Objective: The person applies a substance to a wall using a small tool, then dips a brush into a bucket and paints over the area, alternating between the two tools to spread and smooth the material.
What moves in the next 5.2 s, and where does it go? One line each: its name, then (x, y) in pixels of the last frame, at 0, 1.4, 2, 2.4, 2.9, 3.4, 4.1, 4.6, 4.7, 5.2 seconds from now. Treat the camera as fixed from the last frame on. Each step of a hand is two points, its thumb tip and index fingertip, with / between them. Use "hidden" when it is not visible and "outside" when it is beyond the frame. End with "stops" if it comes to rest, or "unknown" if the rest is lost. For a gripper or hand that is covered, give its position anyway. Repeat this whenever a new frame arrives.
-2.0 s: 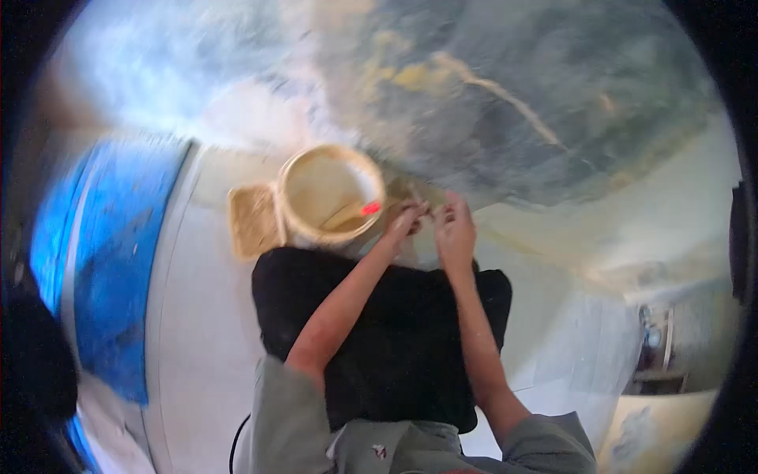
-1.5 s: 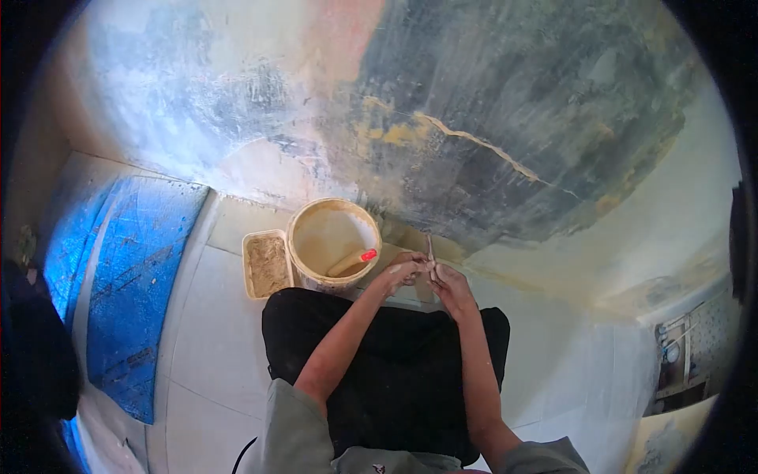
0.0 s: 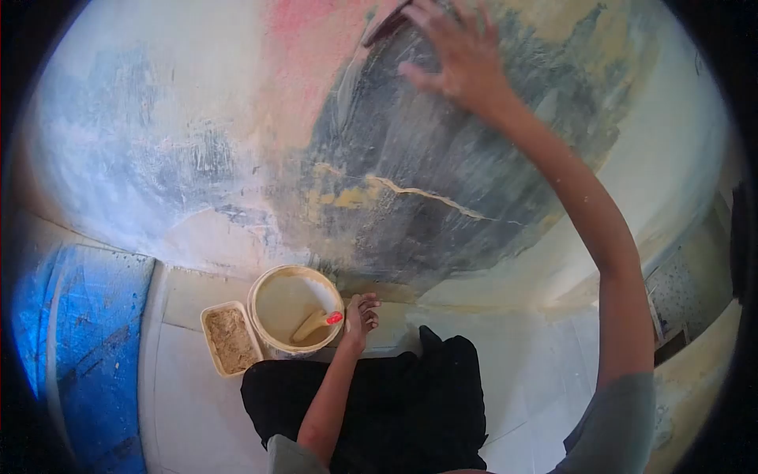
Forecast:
small flat brown sanding pad: (388, 24) (390, 311) (509, 251) (474, 251) (523, 219) (557, 209) (540, 235) (586, 213) (561, 205) (555, 212)
left hand: (357, 294)/(373, 296) (393, 310)/(388, 306) (377, 296)/(378, 293) (365, 297)/(364, 294) (375, 305)/(371, 301) (377, 311)/(372, 307) (360, 374)/(354, 365) (264, 461)/(254, 454) (286, 441)/(273, 433) (473, 354)/(464, 345)
right hand: (400, 98)/(388, 46) (393, 319)/(389, 311) (491, 264)/(502, 258) (479, 269)/(491, 251) (528, 242)/(543, 220) (527, 245)/(547, 224) (531, 257)/(543, 235) (556, 221)/(581, 210) (551, 231)/(572, 210) (541, 232)/(559, 213)

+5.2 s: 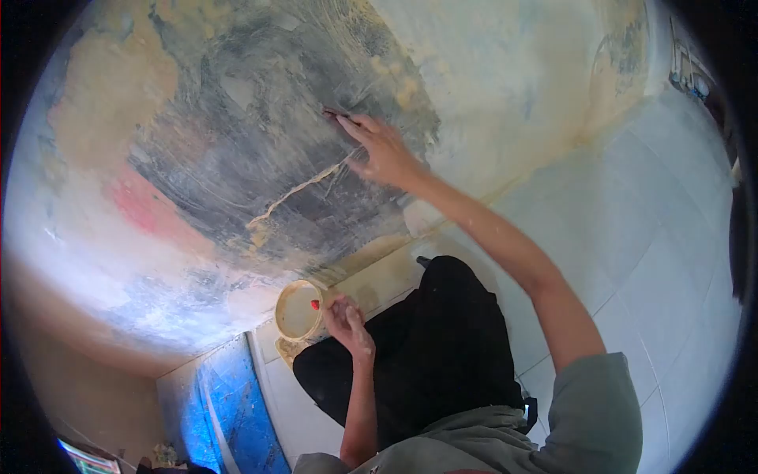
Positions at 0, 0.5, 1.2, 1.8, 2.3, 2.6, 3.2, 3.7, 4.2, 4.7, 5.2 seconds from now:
small flat brown sanding pad: (345, 117) (349, 254) (389, 63) (387, 73) (388, 63) (401, 81) (379, 61) (391, 81) (394, 81) (393, 82) (390, 75)
left hand: (344, 303)/(339, 298) (353, 257)/(344, 241) (380, 76)/(390, 60) (390, 103)/(395, 77) (380, 82)/(393, 71) (382, 88)/(396, 78) (379, 85)/(384, 78) (377, 90)/(387, 80) (382, 88)/(389, 79) (379, 95)/(385, 87) (383, 96)/(389, 89)
right hand: (351, 146)/(350, 111) (359, 267)/(347, 248) (411, 230)/(407, 230) stops

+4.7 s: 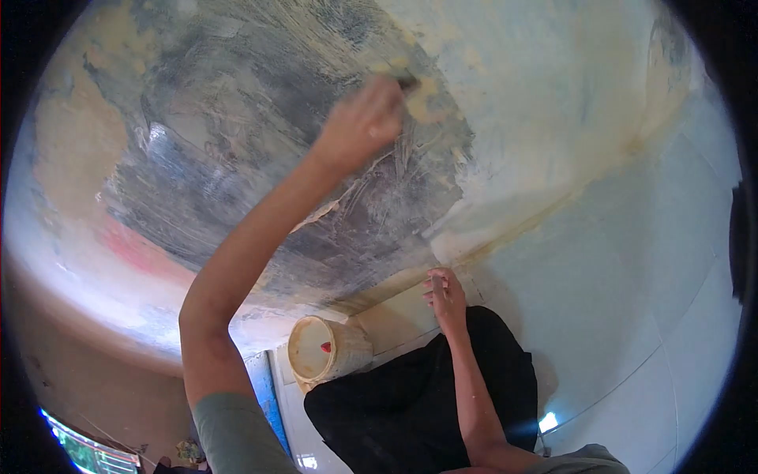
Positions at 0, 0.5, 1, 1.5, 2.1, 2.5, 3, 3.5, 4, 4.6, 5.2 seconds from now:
small flat brown sanding pad: (398, 84) (392, 75) (382, 63) (414, 89) (415, 73) (364, 35) (418, 84) (414, 55) (424, 69) (425, 87) (425, 111)
left hand: (379, 105)/(387, 92) (385, 107)/(393, 95) (387, 101)/(390, 98) (394, 102)/(402, 91) (407, 102)/(414, 88) (372, 80)/(375, 67) (397, 96)/(407, 84) (391, 79)/(405, 69) (409, 87)/(418, 78) (401, 102)/(412, 94) (396, 120)/(405, 114)
right hand: (435, 275)/(430, 274) (436, 274)/(431, 273) (436, 275)/(432, 272) (438, 275)/(432, 274) (441, 273)/(435, 271) (444, 271)/(438, 269) (443, 270)/(440, 267) (446, 271)/(442, 266) stops

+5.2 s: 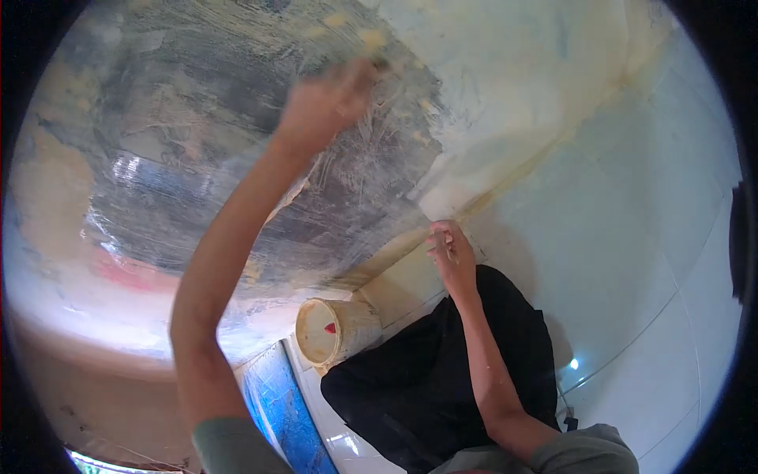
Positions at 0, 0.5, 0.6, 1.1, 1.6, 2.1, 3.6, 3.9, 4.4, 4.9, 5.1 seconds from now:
small flat brown sanding pad: (374, 65) (360, 39) outside (342, 7) (380, 40) (394, 51) (371, 16) (398, 68) (412, 271) (386, 285) (382, 283)
left hand: (344, 82)/(352, 73) (338, 60)/(343, 48) (326, 47)/(328, 34) (317, 47)/(330, 27) (350, 61)/(356, 49) (373, 75)/(385, 49) (375, 65)/(378, 41) (399, 89)/(402, 77) (406, 265)/(409, 260) (381, 287)/(381, 280) (377, 284)/(377, 277)
right hand: (439, 229)/(435, 228) (438, 230)/(435, 227) (438, 231)/(434, 228) (442, 231)/(437, 227) (441, 232)/(436, 229) (444, 231)/(441, 227) (445, 230)/(442, 226) (443, 229)/(441, 226) (415, 241)/(404, 241) (387, 273)/(383, 269) (386, 279)/(387, 281)

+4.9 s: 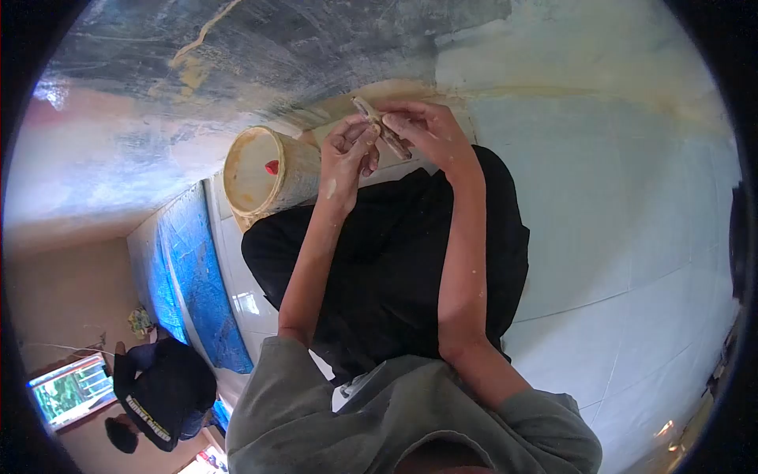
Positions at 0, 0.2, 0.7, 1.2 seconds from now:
small flat brown sanding pad: (381, 128) (377, 124) (379, 113) (470, 63)
left hand: (375, 127)/(376, 120) (371, 122)/(371, 114) (380, 113)/(377, 109) (357, 111)/(371, 113)
right hand: (391, 113)/(382, 107) (387, 120)/(382, 124) (384, 134)/(386, 129) (455, 93)/(460, 75)

